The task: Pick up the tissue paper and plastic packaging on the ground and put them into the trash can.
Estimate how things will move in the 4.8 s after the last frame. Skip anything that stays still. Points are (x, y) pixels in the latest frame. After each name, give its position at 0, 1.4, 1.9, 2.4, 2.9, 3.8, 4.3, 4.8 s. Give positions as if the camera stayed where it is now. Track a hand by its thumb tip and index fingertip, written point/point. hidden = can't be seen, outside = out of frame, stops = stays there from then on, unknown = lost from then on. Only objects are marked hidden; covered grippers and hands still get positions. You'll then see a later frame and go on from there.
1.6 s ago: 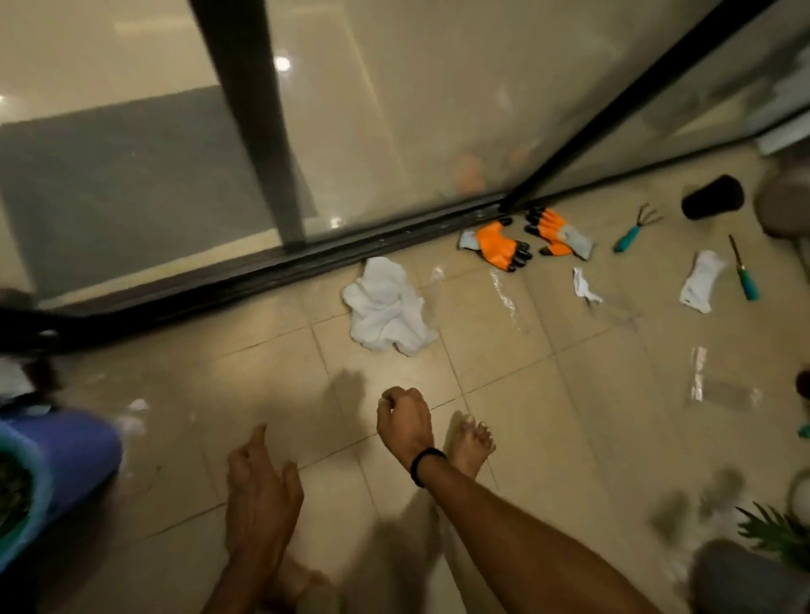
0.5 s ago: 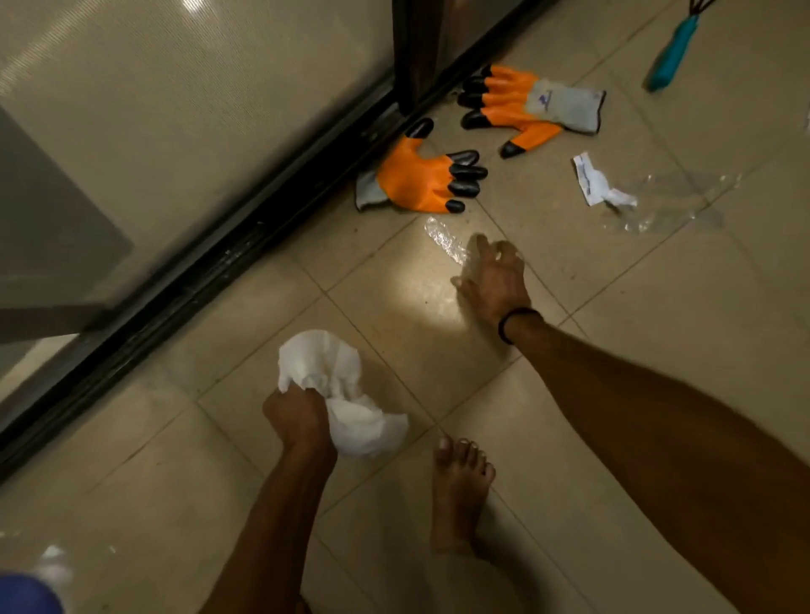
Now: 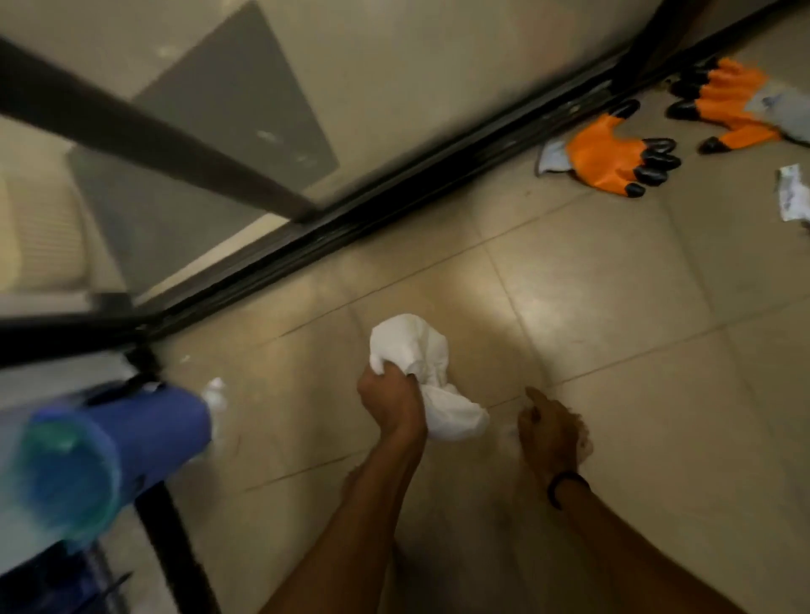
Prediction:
large crumpled white tissue: (424, 373) (36, 484) (19, 485) hidden hidden hidden hidden (84, 463)
narrow clear plastic strip: (516, 437) (57, 480) (46, 491) hidden hidden hidden hidden hidden
small white paper scrap: (794, 195) (794, 195) (794, 195) (794, 195) (794, 195) (800, 194) outside (725, 273)
clear plastic wrapper: outside outside outside outside outside outside outside (804, 244)
left hand: (390, 375)/(399, 366) (30, 493)/(56, 489) (26, 513)/(16, 504) (274, 421)/(270, 383) (643, 231)/(626, 196) outside/(800, 171) outside (755, 278)/(694, 271)
right hand: (527, 411)/(527, 393) (43, 502)/(75, 484) (92, 499)/(90, 512) (410, 334)/(399, 332) outside/(793, 285) outside outside outside

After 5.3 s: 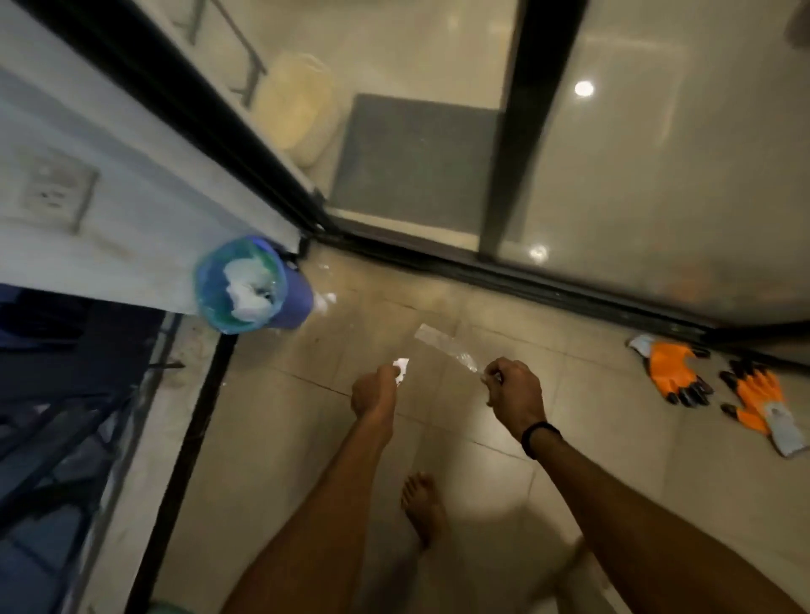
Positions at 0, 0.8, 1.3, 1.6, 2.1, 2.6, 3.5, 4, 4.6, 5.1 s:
small white paper scrap: (400, 368) (197, 302) hidden hidden hidden hidden hidden hidden hidden hidden
clear plastic wrapper: (448, 347) (225, 298) (215, 277) (216, 283) hidden hidden hidden hidden hidden hidden
left hand: (386, 362)/(389, 379) (197, 307)/(195, 301) (221, 296)/(216, 290) (204, 291)/(194, 288) (426, 374)/(420, 346) outside outside unknown
right hand: (476, 374)/(475, 375) (244, 290)/(248, 292) (239, 298)/(245, 298) (258, 295)/(260, 297) (507, 412)/(502, 406) outside outside unknown

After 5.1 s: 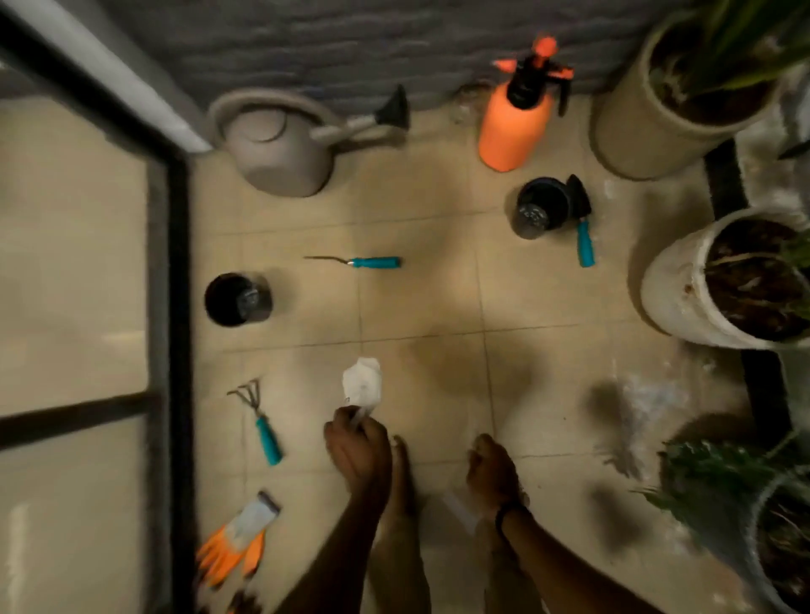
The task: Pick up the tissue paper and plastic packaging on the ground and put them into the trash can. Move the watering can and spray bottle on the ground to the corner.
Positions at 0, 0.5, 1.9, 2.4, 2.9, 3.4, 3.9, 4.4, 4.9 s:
flat white packet: (362, 385) (197, 536) outside outside outside outside stops
clear plastic bag with white label: (466, 481) (354, 514) outside outside outside outside hidden hidden hidden
left hand: (366, 420)/(365, 415) outside outside outside outside outside outside unknown
right hand: (472, 454)/(471, 461) (349, 521)/(346, 530) outside outside outside outside outside outside unknown

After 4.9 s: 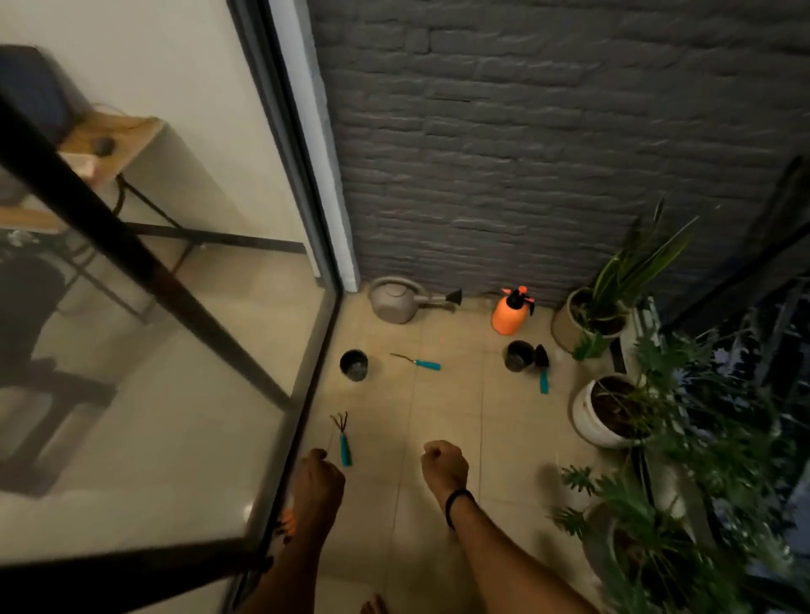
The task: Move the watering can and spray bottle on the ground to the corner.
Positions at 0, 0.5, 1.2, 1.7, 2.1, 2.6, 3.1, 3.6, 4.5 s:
gray watering can: (394, 301) (394, 301) (394, 301) (394, 301) (401, 303) (389, 299) (377, 352) (428, 522) outside
left hand: (332, 463)/(327, 450) (385, 323)/(380, 319) (375, 264)/(372, 263) (389, 287)/(390, 267) (400, 285)/(397, 284) (381, 266)/(375, 275) (378, 326)/(376, 333) (458, 541)/(461, 548) outside
right hand: (435, 452)/(424, 451) (452, 313)/(446, 319) (426, 269)/(422, 273) (403, 291)/(407, 280) (414, 286)/(414, 287) (404, 257)/(405, 254) (392, 299)/(389, 303) (427, 489)/(426, 490) outside

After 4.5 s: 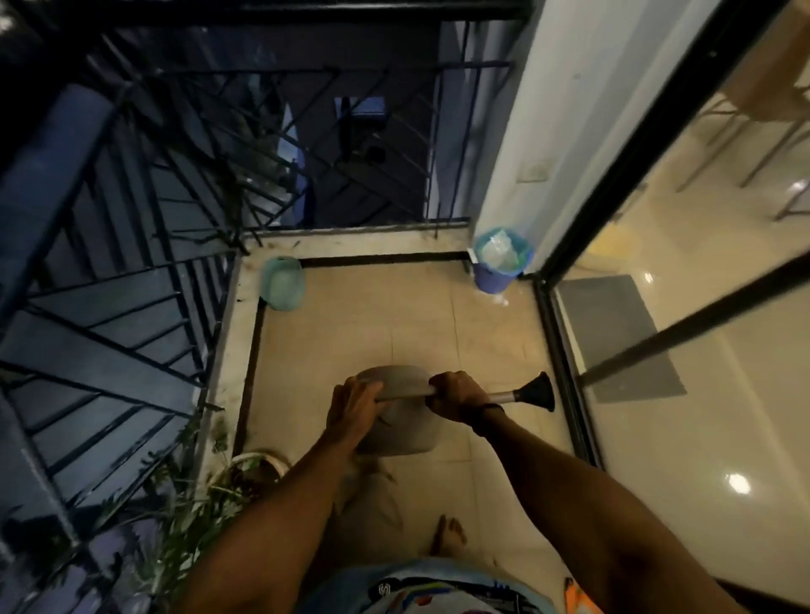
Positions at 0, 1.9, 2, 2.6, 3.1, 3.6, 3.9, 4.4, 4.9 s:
gray watering can: (397, 409) hidden hidden (336, 234) (336, 234) (336, 234) hidden hidden hidden

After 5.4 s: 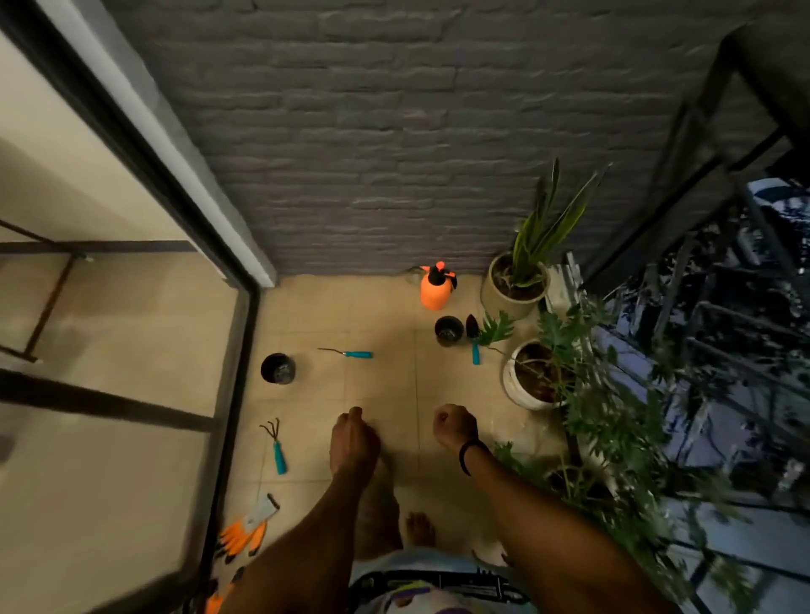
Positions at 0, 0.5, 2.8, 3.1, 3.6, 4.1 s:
orange spray bottle: (437, 287) (437, 287) (356, 332) (336, 401) (334, 608) outside
left hand: (367, 424)/(360, 411) (389, 289)/(388, 284) (336, 304)/(336, 306) (325, 405)/(323, 407) outside outside
right hand: (443, 420)/(433, 424) (458, 299)/(455, 303) (360, 270)/(349, 270) (334, 361)/(321, 364) outside outside

